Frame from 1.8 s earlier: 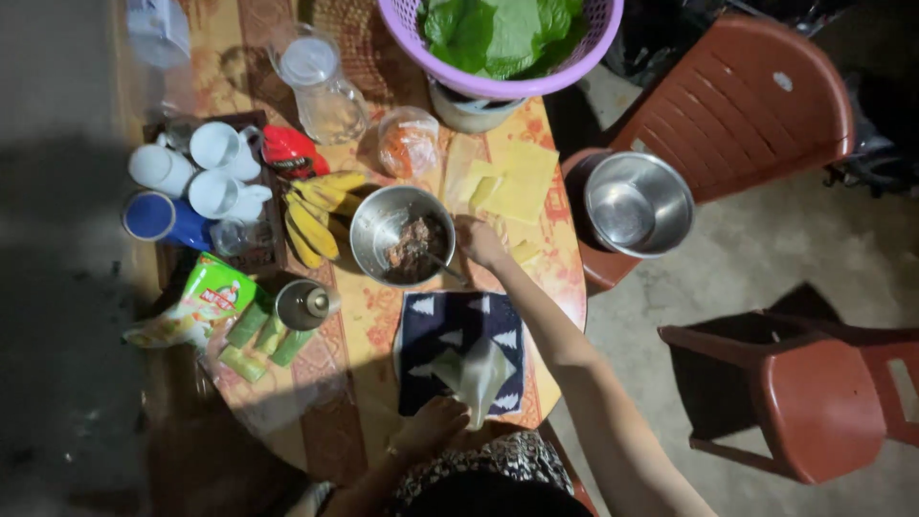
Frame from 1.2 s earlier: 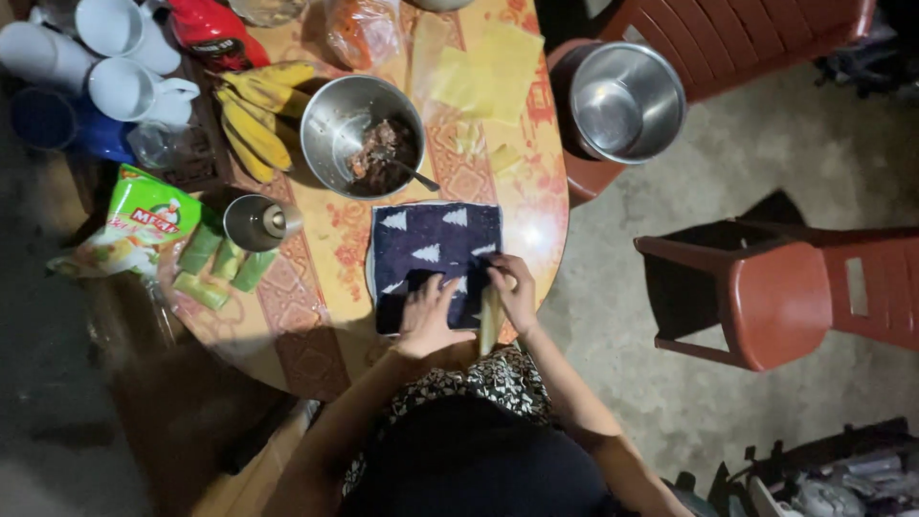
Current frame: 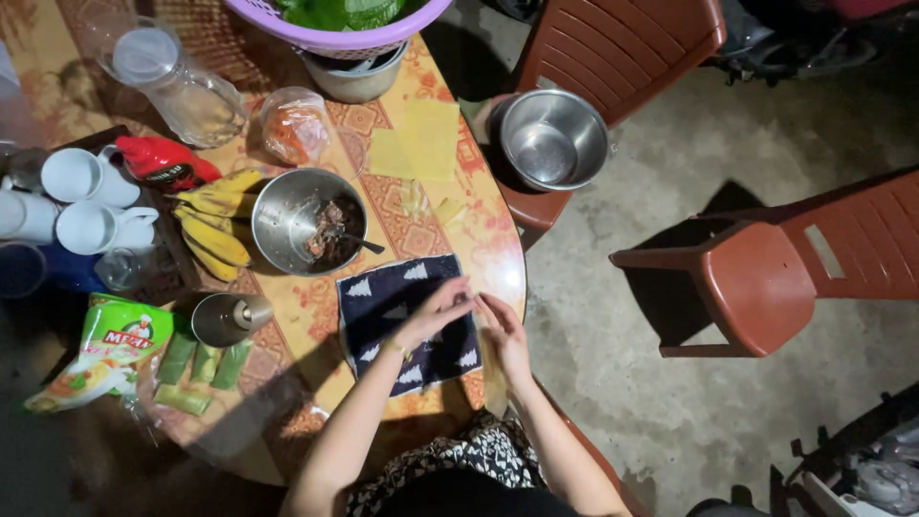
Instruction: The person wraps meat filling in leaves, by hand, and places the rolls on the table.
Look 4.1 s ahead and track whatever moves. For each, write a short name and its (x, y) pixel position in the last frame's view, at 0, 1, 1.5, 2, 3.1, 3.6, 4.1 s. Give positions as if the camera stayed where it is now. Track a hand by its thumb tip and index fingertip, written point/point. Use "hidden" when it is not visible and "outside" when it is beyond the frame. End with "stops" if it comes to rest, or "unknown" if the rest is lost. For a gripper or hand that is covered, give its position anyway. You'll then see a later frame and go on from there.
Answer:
large translucent rice paper sheet: (475, 304) (412, 314) (419, 331) (408, 331) (413, 317) (412, 321) (414, 338)
left hand: (470, 302)/(468, 279) (411, 327)/(409, 324) (363, 336)/(360, 340) (381, 360)/(367, 334) (390, 339)/(369, 332) (388, 348)/(378, 348) (386, 337)/(371, 323)
right hand: (487, 334)/(486, 291) (434, 304)/(427, 302) (459, 282)/(452, 286) (436, 285)/(437, 281) (454, 327)/(456, 331) (468, 285)/(472, 283) (469, 221)/(475, 219)

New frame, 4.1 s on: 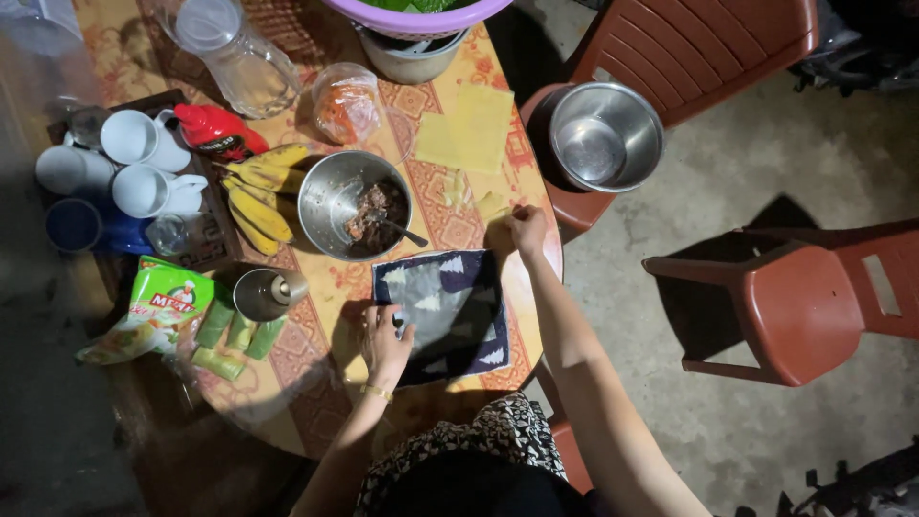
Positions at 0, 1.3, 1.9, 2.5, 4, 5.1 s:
small rice paper piece: (495, 208) (449, 310) (435, 319) (425, 292) (420, 302) (420, 302)
green leaf: hidden hidden hidden hidden outside (447, 353)
left hand: (413, 326)/(399, 311) (439, 316)/(437, 308) (418, 325)/(419, 324) (409, 298)/(402, 292) (475, 326)/(476, 306) (426, 327)/(434, 313)
right hand: (506, 215)/(512, 214) (459, 311)/(452, 310) (455, 325)/(456, 328) (451, 287)/(451, 284) (442, 3)/outside (481, 346)/(481, 345)

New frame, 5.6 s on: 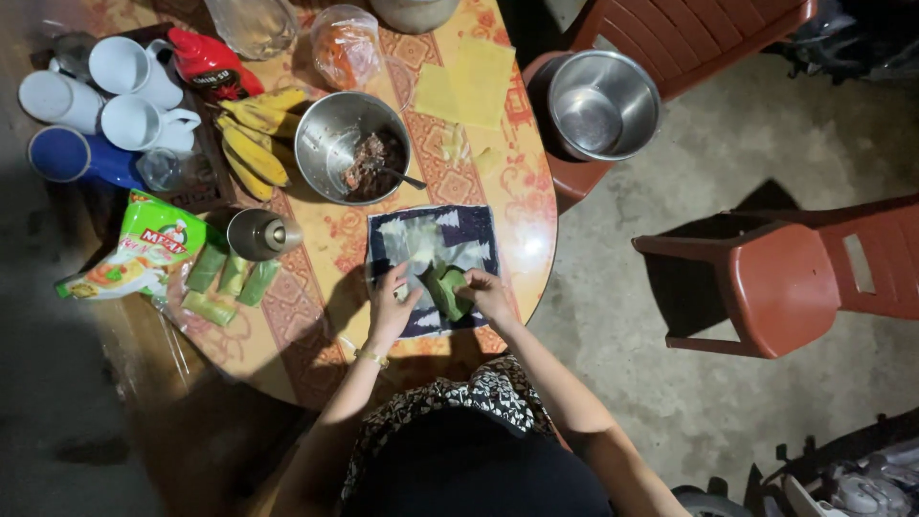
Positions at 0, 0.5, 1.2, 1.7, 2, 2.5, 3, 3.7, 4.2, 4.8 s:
green leaf: (447, 290) (431, 295) (438, 326) (438, 296) (433, 272) (421, 246) (430, 252) stops
metal spoon: (402, 177) (402, 177) (402, 177) (402, 177) (402, 177) (402, 177) (370, 185) (367, 160) (353, 195) (343, 193)
steel bowl of meat filling: (352, 148) (352, 148) (352, 148) (352, 148) (352, 148) (352, 148) (352, 148) (352, 148) (336, 177) (335, 185)
left hand: (420, 292)/(406, 266) (435, 285)/(430, 262) (444, 307)/(444, 306) (434, 287)/(435, 270) (431, 265)/(416, 234) (425, 287)/(431, 263) (424, 282)/(423, 266) (427, 283)/(435, 263) (424, 278)/(430, 271) (415, 274)/(421, 275)
right hand: (457, 288)/(460, 287) (446, 281)/(445, 271) (452, 306)/(447, 295) (510, 246)/(516, 222) (450, 268)/(450, 253) (439, 249)/(448, 235) (395, 211)/(387, 196) (389, 167)/(389, 165) (386, 208)/(374, 205) (388, 202)/(376, 198)

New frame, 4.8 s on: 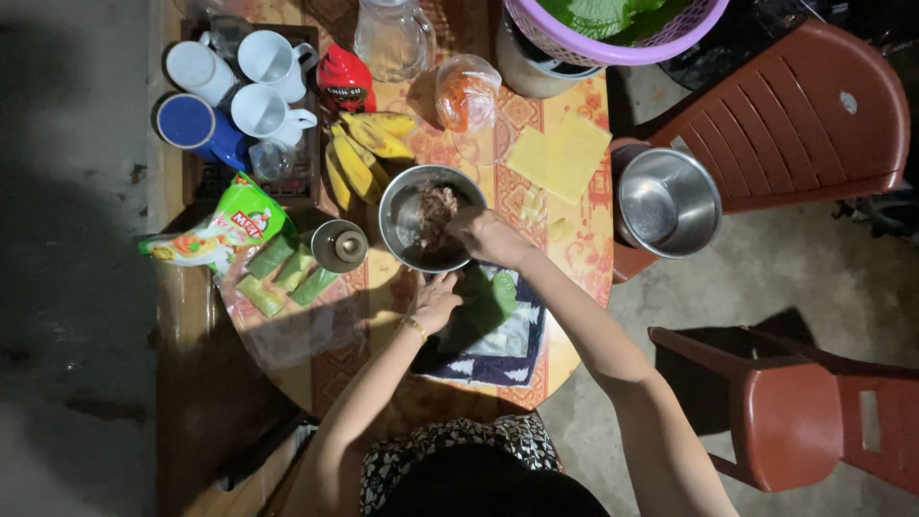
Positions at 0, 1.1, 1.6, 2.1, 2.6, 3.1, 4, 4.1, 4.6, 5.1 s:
metal spoon: (442, 230) (431, 245) (444, 241) (433, 243) (527, 285) (505, 307) (517, 311) (516, 304) (508, 304) (516, 298)
left hand: (453, 305)/(456, 308) (452, 315)/(456, 304) (450, 316)/(453, 303) (445, 317)/(452, 301) (442, 320)/(471, 304) stops
right hand: (459, 237)/(448, 230) (453, 252)/(441, 245) (462, 241)/(458, 234) (457, 241)/(449, 238) (566, 298)/(555, 293) (524, 339)/(515, 319) (536, 338)/(532, 325) (536, 328)/(529, 313) (525, 331)/(515, 318) (537, 321)/(532, 312)

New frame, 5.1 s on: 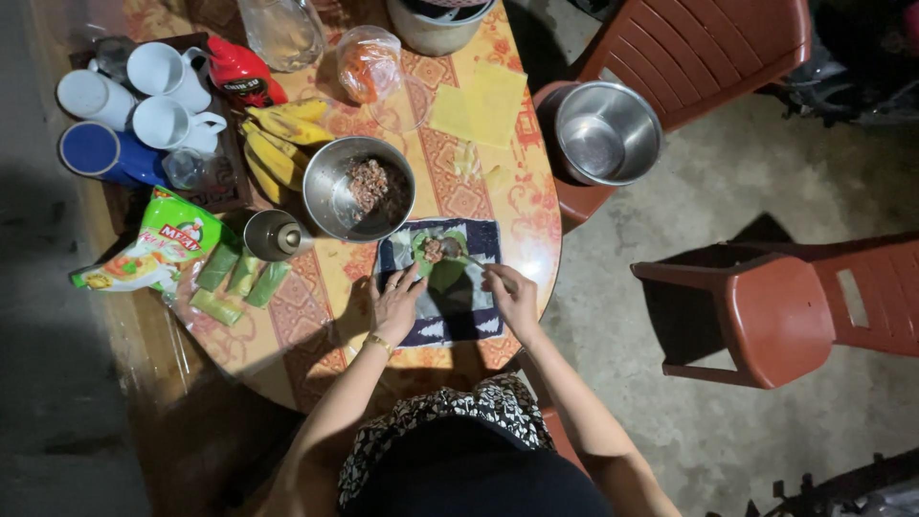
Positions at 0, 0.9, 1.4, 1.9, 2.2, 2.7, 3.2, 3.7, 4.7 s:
metal spoon: (468, 258) (456, 276) (447, 270) (477, 265) (467, 256) (465, 270) (456, 220) (399, 209) (406, 214)
left hand: (404, 303)/(426, 282) (407, 303)/(420, 290) (407, 301)/(418, 289) (405, 303)/(425, 280) (405, 303)/(421, 288) (404, 304)/(424, 284) (409, 302)/(422, 285) (410, 295)/(417, 277) (416, 261)/(424, 251)
right hand: (492, 275)/(487, 268) (477, 294)/(464, 281) (465, 287)/(455, 273) (491, 282)/(487, 273) (486, 278)/(482, 266) (496, 298)/(480, 286) (493, 242)/(486, 233) (416, 225)/(404, 211) (456, 249)/(451, 238)

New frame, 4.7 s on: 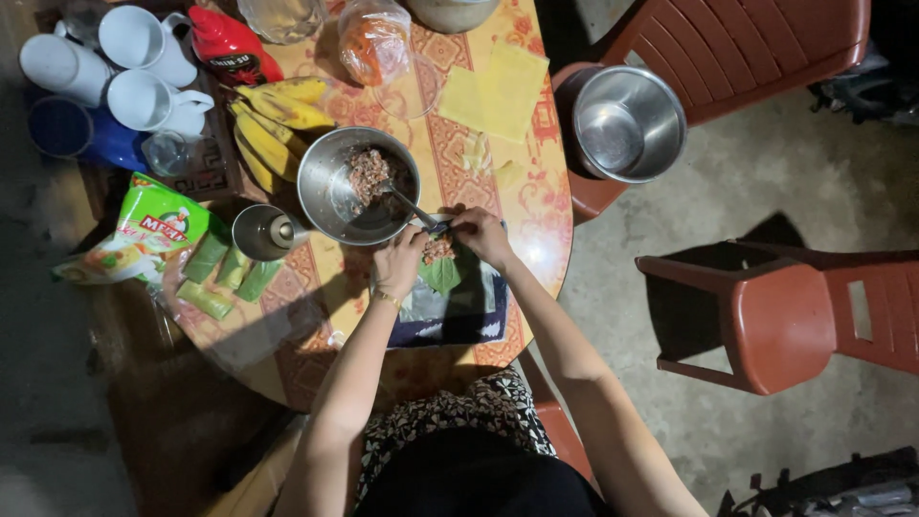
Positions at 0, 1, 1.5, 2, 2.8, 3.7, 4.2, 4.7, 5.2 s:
left hand: (417, 246)/(426, 237) (419, 256)/(425, 251) (410, 246)/(422, 233) (415, 241)/(422, 235) (431, 269)/(429, 268) (441, 270)/(440, 256) (438, 278)/(443, 255) (439, 275)/(441, 255) (447, 282)/(443, 255)
right hand: (460, 234)/(455, 222) (463, 246)/(455, 235) (463, 234)/(459, 226) (465, 231)/(461, 228) (471, 264)/(468, 258) (467, 264)/(464, 250) (465, 269)/(458, 253) (463, 273)/(455, 253) (460, 284)/(454, 253)

